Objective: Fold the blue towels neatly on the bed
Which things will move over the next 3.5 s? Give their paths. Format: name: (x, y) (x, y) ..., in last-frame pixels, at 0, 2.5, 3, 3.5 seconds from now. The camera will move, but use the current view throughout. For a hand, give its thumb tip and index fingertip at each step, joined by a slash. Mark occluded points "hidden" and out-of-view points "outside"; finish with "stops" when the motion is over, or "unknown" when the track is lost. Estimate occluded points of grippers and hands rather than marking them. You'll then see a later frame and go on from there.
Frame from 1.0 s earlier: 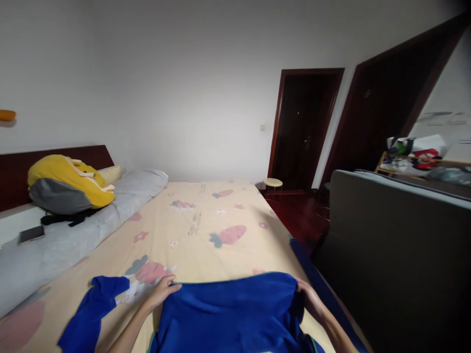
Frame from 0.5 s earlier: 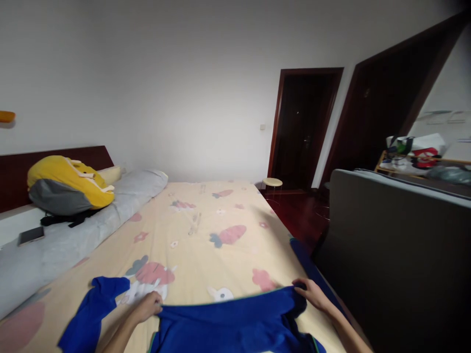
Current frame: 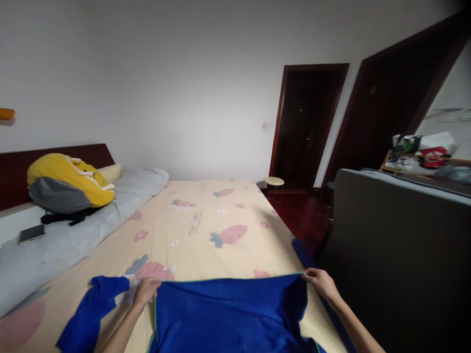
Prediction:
blue towel with green trim: (230, 316) (233, 298) stops
left hand: (162, 282)/(159, 288) outside/(146, 349) unknown

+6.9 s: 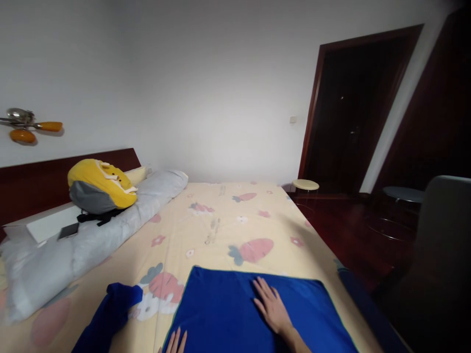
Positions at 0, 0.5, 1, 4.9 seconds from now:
right hand: (258, 300)/(256, 282) (302, 295)/(306, 282) (261, 328)/(260, 304) unknown

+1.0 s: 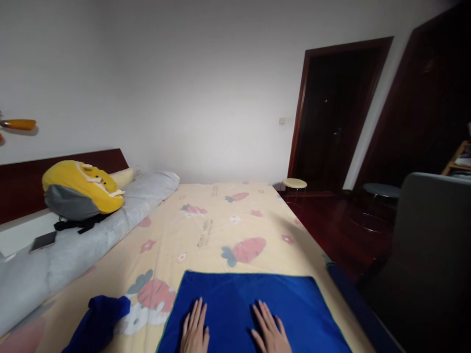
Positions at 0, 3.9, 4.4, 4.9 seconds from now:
blue towel with green trim: (249, 317) (252, 312) (255, 313) (272, 332)
left hand: (201, 327)/(205, 305) (244, 277)/(247, 276) (245, 255)/(242, 260) (199, 243)/(200, 234)

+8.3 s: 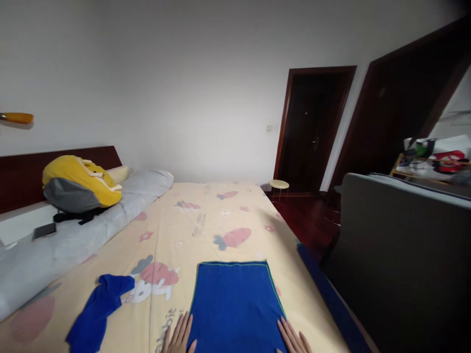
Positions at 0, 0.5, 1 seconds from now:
left hand: (190, 340)/(191, 317) (223, 319)/(228, 300) (198, 312)/(201, 295)

